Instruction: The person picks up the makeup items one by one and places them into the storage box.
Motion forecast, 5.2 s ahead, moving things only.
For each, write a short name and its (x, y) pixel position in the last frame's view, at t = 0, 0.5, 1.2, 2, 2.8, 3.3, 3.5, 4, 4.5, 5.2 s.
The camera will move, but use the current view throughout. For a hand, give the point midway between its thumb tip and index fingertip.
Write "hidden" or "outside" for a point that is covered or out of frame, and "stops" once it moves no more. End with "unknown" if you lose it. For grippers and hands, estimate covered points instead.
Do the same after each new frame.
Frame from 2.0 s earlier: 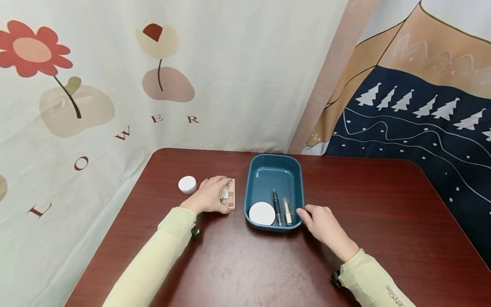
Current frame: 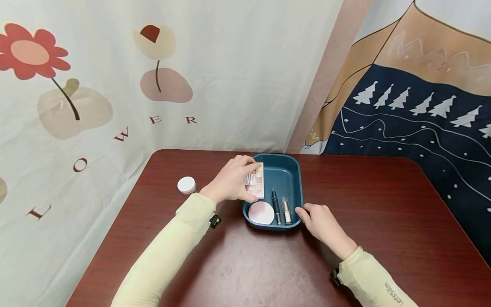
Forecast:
eyeshadow palette: (249, 181) (260, 185) (266, 188) (267, 192) stops
left hand: (253, 181) (264, 186) (270, 189) (271, 193) (273, 194) (266, 183) (260, 179) (241, 170) (225, 169) (206, 175)

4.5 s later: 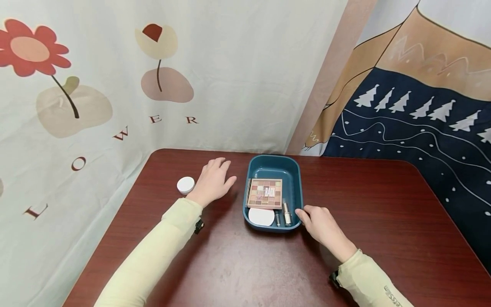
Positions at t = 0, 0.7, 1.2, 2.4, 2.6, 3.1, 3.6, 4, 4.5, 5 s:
small white round jar: (186, 185) (186, 185) hidden hidden hidden hidden (214, 169) (223, 166) (237, 166) (248, 170)
left hand: (225, 169) (206, 175) (195, 180) (187, 181) (189, 180) (196, 176) (208, 170) (217, 165) (232, 164) (245, 167)

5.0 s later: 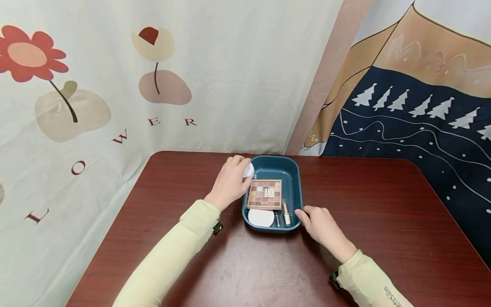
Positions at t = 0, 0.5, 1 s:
small white round jar: (247, 171) (256, 176) (261, 181)
left hand: (244, 168) (253, 174) (258, 180)

